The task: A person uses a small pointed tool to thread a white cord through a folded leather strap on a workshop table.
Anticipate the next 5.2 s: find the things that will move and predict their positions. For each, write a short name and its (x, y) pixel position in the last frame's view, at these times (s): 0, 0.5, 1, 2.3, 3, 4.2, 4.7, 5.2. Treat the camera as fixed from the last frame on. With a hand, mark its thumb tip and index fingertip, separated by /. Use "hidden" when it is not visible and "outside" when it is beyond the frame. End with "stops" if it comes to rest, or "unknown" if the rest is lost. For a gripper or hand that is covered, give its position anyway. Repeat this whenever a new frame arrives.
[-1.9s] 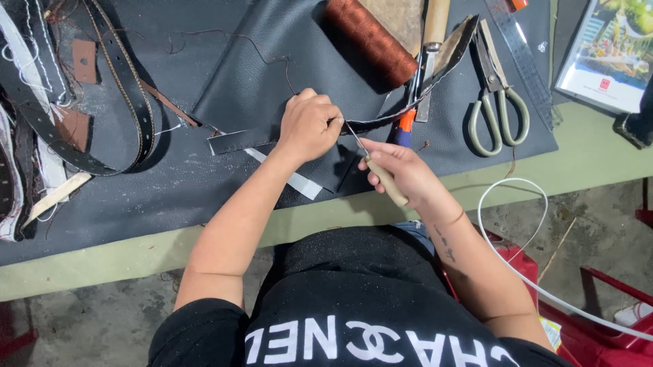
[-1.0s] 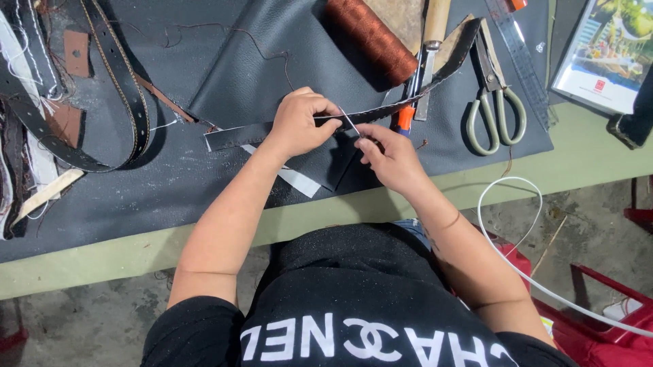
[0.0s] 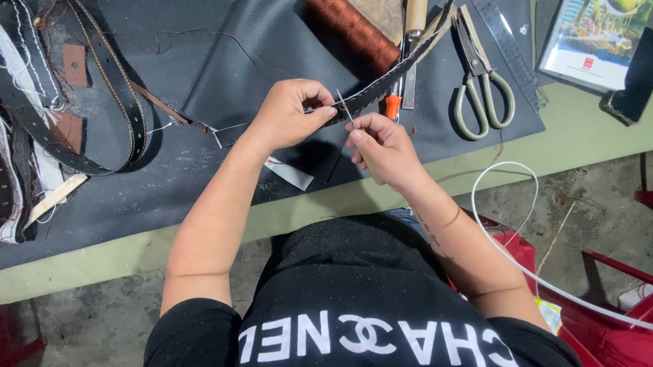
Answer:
wooden-handled stitching awl: (359, 138) (368, 135) (377, 151) (376, 153) (373, 149) (430, 135) outside (539, 154)
black leather strap with white lining: (345, 108) (352, 111) (352, 111) (353, 112) (351, 113) (347, 120) (325, 109) (314, 94)
thin brown thread: (227, 36) (227, 36) (227, 36) (227, 36) (227, 36) (379, 106) (553, 116) hidden
left hand: (331, 110)/(334, 108) (339, 113)/(341, 113) (342, 110)/(343, 113) (341, 115)/(339, 116) (333, 106)/(336, 115) (333, 121)/(336, 120) (312, 109)/(314, 113) (302, 98)/(303, 97)
right hand: (354, 132)/(348, 131) (362, 126)/(354, 124) (370, 154)/(367, 148) (369, 158)/(370, 145) (368, 153)/(366, 142) (434, 110)/(422, 101) outside unknown

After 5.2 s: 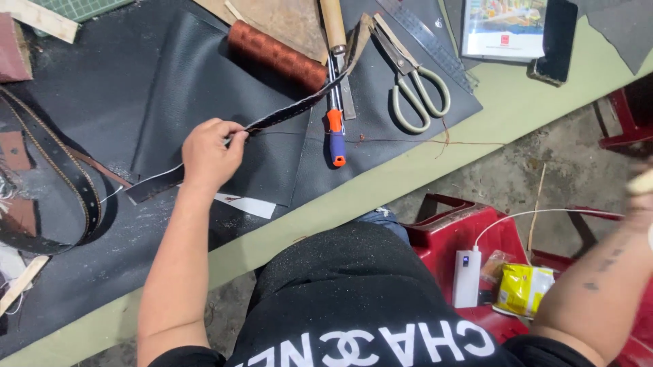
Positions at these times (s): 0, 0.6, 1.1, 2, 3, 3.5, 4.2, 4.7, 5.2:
wooden-handled stitching awl: (470, 136) (296, 151) (297, 152) (299, 143) (323, 113) (350, 107) (299, 133) (301, 133) (299, 145)
black leather strap with white lining: (254, 126) (274, 140) (280, 145) (276, 146) (248, 140) (249, 136) (279, 132) (279, 136) (274, 145)
left hand: (243, 133)/(244, 132) (186, 169)/(185, 154) (143, 174)/(134, 153) (256, 162)/(244, 142) (211, 145)/(218, 148) (199, 150)/(203, 148) (237, 148)/(235, 149) (220, 158)/(224, 161) (223, 154)/(224, 156)

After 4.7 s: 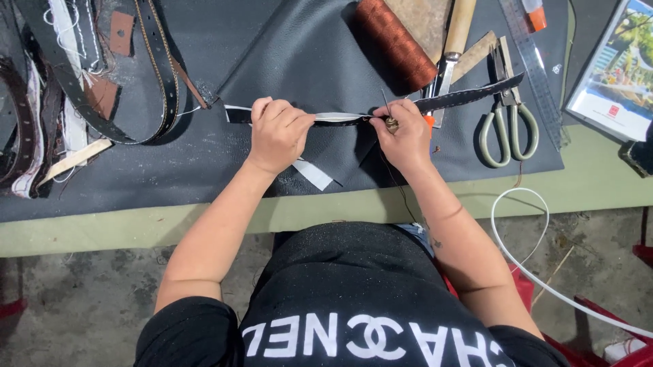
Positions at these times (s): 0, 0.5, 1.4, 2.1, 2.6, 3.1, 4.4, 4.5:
wooden-handled stitching awl: (391, 122) (385, 133) (385, 133) (388, 131) (453, 120) (396, 106) (379, 137) (378, 139)
black leather strap with white lining: (371, 116) (363, 123) (362, 126) (362, 124) (317, 91) (368, 114) (330, 122) (331, 125)
left hand: (310, 115)/(311, 120) (315, 113)/(315, 114) (342, 122)/(337, 128) (340, 122)/(341, 121) (289, 80)/(306, 92) (364, 115)/(368, 119) (248, 145)/(246, 119) (308, 145)/(306, 121)
right hand: (374, 118)/(377, 115) (372, 122)/(376, 125) (371, 124)/(376, 128) (373, 124)/(377, 125) (427, 106)/(432, 99) (368, 104)/(360, 84) (366, 116)/(380, 122) (364, 119)/(378, 125)

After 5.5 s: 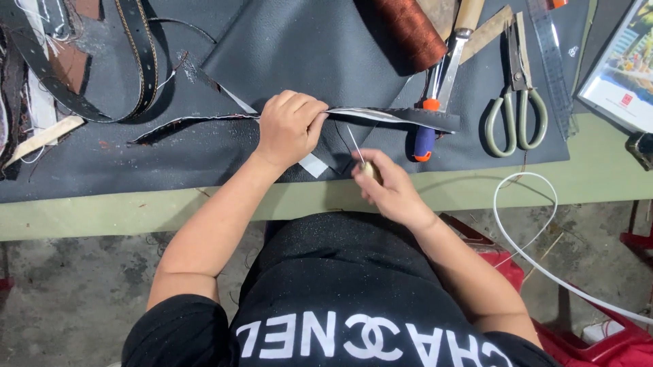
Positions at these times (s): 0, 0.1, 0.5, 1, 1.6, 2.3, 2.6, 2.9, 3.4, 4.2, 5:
wooden-handled stitching awl: (365, 167) (361, 155) (352, 149) (353, 150) (354, 150) (354, 149) (353, 148) (353, 148) (350, 148) (355, 148) (351, 136)
right hand: (359, 178)/(354, 156) (354, 164)/(350, 141) (349, 155)/(347, 133) (350, 156)/(345, 134) (351, 155)/(346, 134) (351, 154)/(346, 133) (349, 153)/(344, 132) (349, 152)/(344, 132) (349, 150)/(344, 125) (352, 145)/(342, 121) (348, 143)/(344, 117)

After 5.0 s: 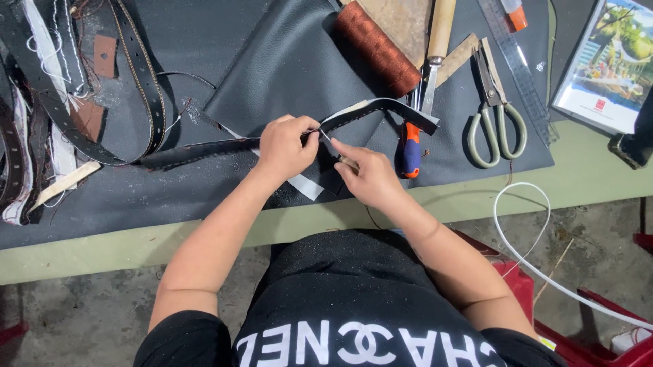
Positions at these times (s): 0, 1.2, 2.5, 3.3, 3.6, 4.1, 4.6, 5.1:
right hand: (340, 165)/(335, 142) (335, 159)/(329, 141) (350, 165)/(342, 143) stops

